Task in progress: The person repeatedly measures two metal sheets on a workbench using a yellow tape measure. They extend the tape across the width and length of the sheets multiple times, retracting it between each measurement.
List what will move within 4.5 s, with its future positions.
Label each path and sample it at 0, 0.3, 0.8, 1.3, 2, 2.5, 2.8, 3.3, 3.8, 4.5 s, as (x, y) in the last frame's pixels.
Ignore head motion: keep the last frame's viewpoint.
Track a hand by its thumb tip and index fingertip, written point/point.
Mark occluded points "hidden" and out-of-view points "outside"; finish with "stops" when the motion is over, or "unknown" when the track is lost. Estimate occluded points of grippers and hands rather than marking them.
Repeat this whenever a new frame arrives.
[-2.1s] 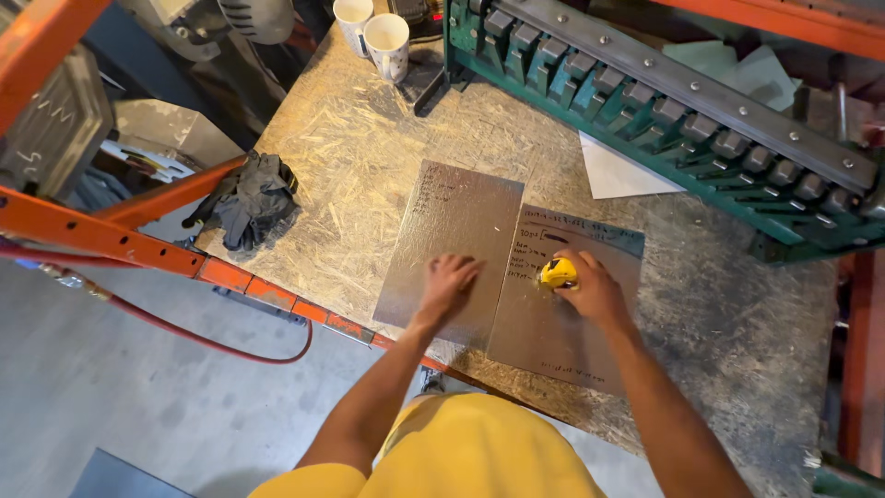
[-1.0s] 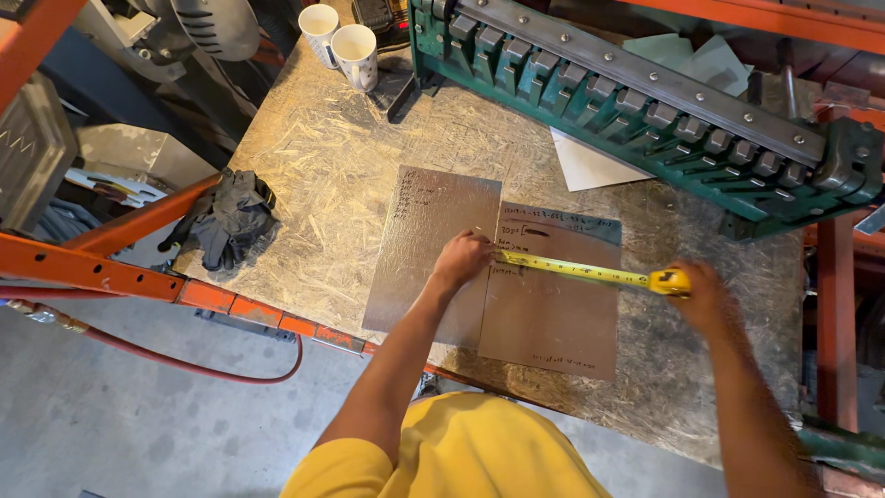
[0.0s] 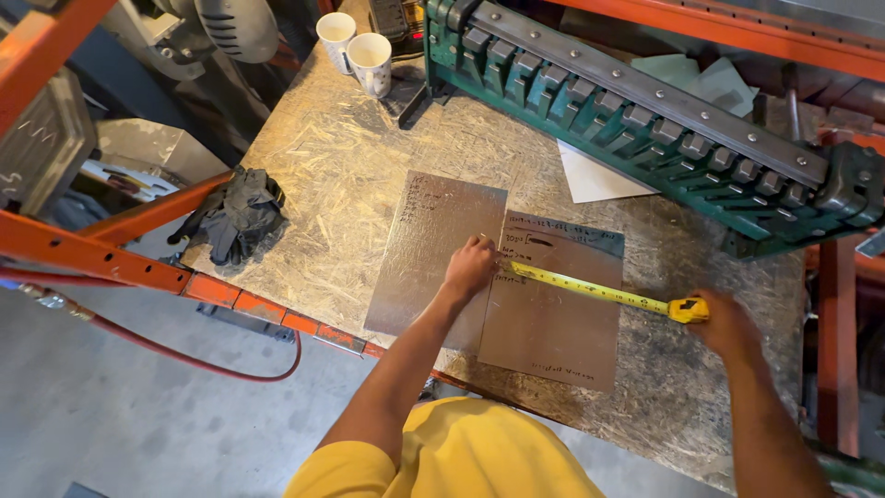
yellow tape measure: (689, 310) (621, 291) (531, 292) (443, 309) (611, 359) (671, 376) (673, 377) (653, 360) (545, 327) (535, 327)
left hand: (502, 267)/(500, 256) (510, 274)/(508, 268) (504, 301)/(504, 297) (414, 311)/(423, 305) (368, 302)/(371, 292) (366, 302)/(371, 291) (360, 304)/(372, 289) (389, 305)/(397, 294) (512, 328)/(507, 321) (507, 331)/(505, 321)
right hand: (687, 329)/(691, 294) (621, 311)/(621, 277) (523, 317)/(534, 272) (441, 333)/(442, 294) (611, 382)/(616, 343) (675, 399)/(682, 365) (672, 400)/(682, 365) (645, 382)/(658, 352) (545, 352)/(547, 316) (530, 345)/(541, 313)

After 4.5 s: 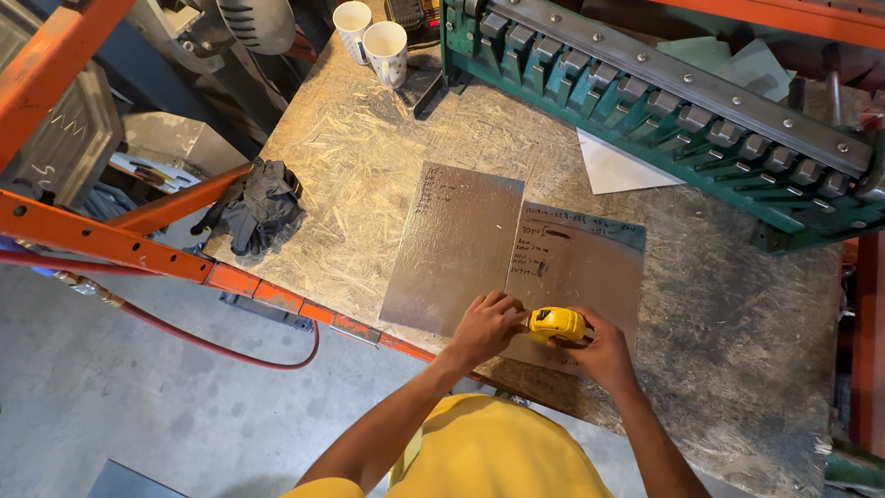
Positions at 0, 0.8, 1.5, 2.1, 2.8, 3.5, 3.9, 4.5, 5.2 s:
yellow tape measure: (556, 325) (570, 291) (717, 278) (695, 278) (560, 252) (565, 276) stops
left hand: (528, 328)/(525, 318) (521, 293)/(519, 282) (511, 247)/(514, 239) (516, 248)/(516, 242) (529, 260)/(531, 248) (512, 288)/(515, 286) (449, 271)/(448, 245) stops
right hand: (551, 343)/(563, 311) (569, 313)/(579, 280) (712, 299)/(729, 267) (693, 299)/(710, 265) (565, 272)/(569, 237) (601, 311)/(607, 300) (611, 318)/(629, 299) (606, 319)/(619, 299) (607, 319)/(618, 299)

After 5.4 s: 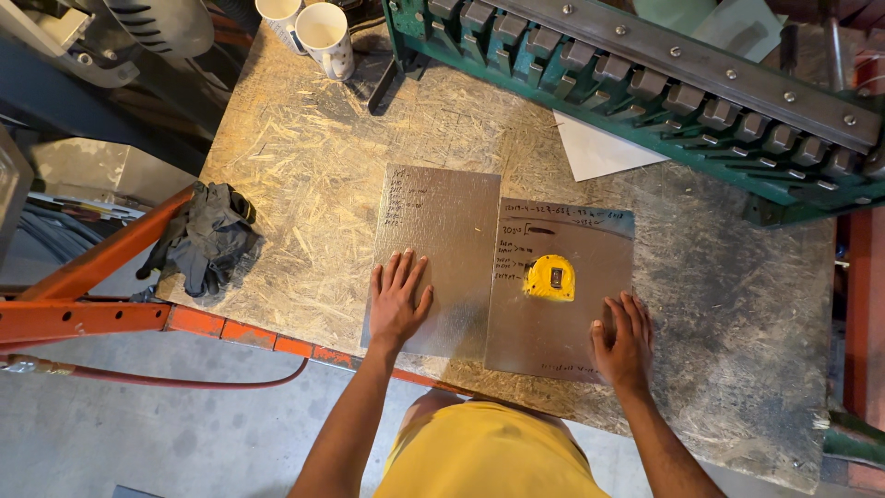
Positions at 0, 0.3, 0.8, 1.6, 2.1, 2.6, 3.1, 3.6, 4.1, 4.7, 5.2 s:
yellow tape measure: (550, 278) (550, 278) (546, 277) (537, 301) (534, 303) (585, 292) (714, 320) (688, 314) (555, 296) (478, 313) (528, 277)
left hand: (431, 289)/(427, 258) (431, 289)/(426, 258) (431, 291)/(427, 261) (526, 316)/(531, 294) (514, 327)/(518, 301) (491, 302)/(499, 290) (499, 299)/(505, 287) (499, 293)/(506, 286) (535, 316)/(549, 273) (454, 328)/(460, 292) (363, 273)/(365, 241)
right hand: (598, 324)/(608, 300) (593, 319)/(605, 299) (534, 306)/(532, 258) (539, 320)/(525, 286) (541, 327)/(522, 293) (597, 314)/(582, 283) (716, 341)/(712, 306) (690, 337)/(689, 300) (564, 318)/(546, 289) (486, 338)/(463, 307) (536, 299)/(517, 265)

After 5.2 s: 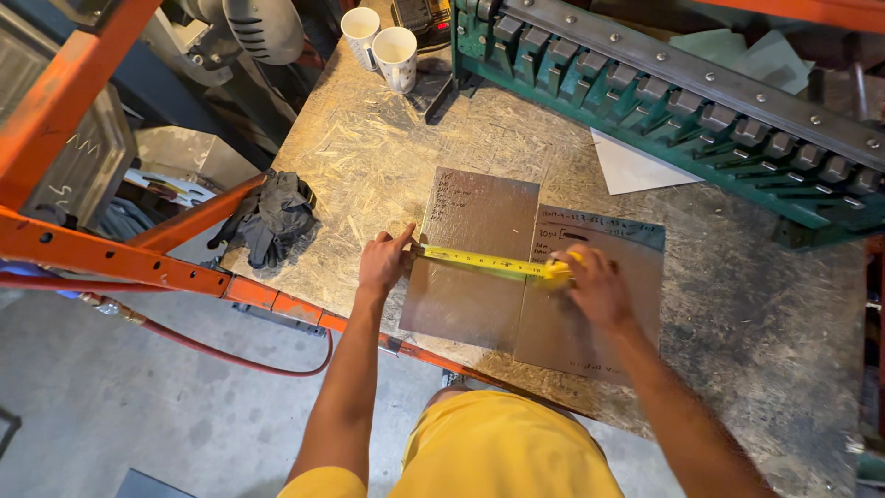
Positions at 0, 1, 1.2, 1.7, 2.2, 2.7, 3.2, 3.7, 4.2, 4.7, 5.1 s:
yellow tape measure: (561, 271) (727, 306) (726, 306) (629, 280) (555, 302) (552, 324) (696, 365) (711, 363) (572, 332) (539, 323) (568, 297)
left hand: (407, 255)/(413, 225) (408, 251)/(418, 226) (416, 248)/(418, 217) (500, 260)/(511, 221) (532, 309)/(547, 272) (520, 329)/(532, 295) (520, 328)/(534, 295) (521, 329)/(534, 297) (517, 331)/(530, 294) (518, 330)/(527, 292) (535, 309)/(541, 307)
right hand: (570, 290)/(555, 252) (731, 331)/(734, 288) (729, 328)/(733, 288) (635, 300)/(632, 262) (566, 322)/(553, 287) (557, 345)/(542, 313) (701, 381)/(707, 351) (718, 389)/(720, 352) (579, 356)/(570, 321) (547, 345)/(540, 310) (561, 324)/(583, 282)

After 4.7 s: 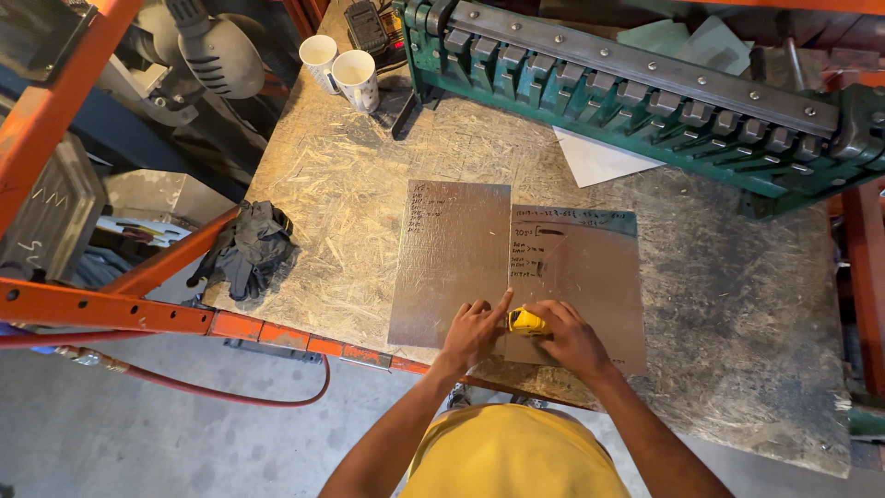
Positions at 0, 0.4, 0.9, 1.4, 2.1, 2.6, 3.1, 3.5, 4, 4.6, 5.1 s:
yellow tape measure: (528, 321) (552, 292) (549, 288) (549, 288) (549, 288) (549, 288) (548, 287) (544, 301) (556, 318) (571, 308) (601, 293)
left hand: (507, 330)/(510, 292) (521, 308)/(527, 305) (495, 285)/(495, 270) (458, 288)/(448, 257) (458, 286)/(448, 257) (458, 287)/(449, 258) (457, 289)/(449, 260) (464, 296)/(461, 270) (545, 328)/(548, 306) (533, 316)/(539, 304) (514, 294)/(516, 284)
right hand: (537, 342)/(525, 308) (547, 319)/(563, 276) (593, 294)/(605, 263) (609, 306)/(620, 280) (610, 304)/(621, 278) (598, 295)/(610, 272) (544, 298)/(556, 252) (545, 328)/(543, 284) (554, 340)/(549, 304) (573, 329)/(565, 296) (601, 309)/(594, 275)

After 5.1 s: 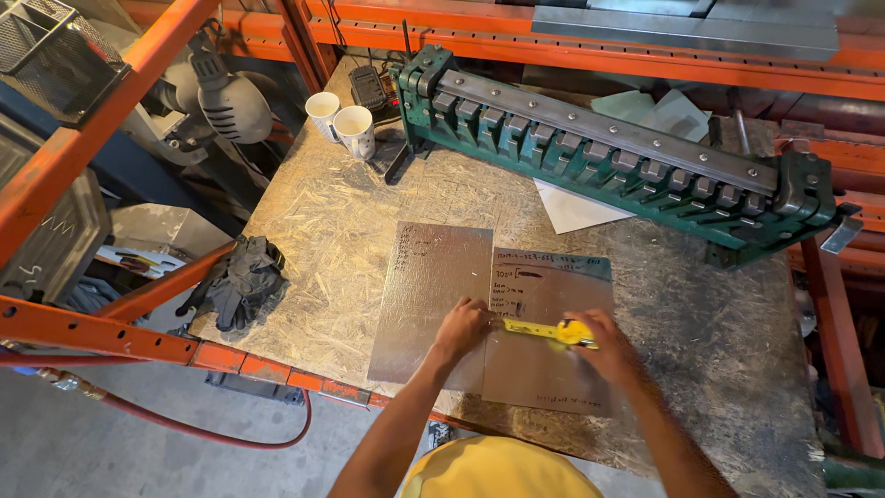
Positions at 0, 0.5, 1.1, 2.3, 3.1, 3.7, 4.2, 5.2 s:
yellow tape measure: (577, 332) (689, 347) (689, 348) (501, 357) (703, 379) (725, 391) (719, 388) (536, 373)
left hand: (492, 331)/(495, 320) (490, 318)/(491, 311) (492, 320)/(489, 310) (458, 366)/(471, 354) (365, 346)/(375, 331) (365, 347)/(376, 333) (367, 344)/(376, 332) (510, 385)/(512, 370)
right hand: (575, 347)/(567, 313) (688, 365)/(685, 329) (686, 365)/(689, 329) (494, 380)/(497, 334) (703, 396)/(704, 362) (723, 408)/(725, 375) (720, 408)/(721, 368) (531, 399)/(538, 355)

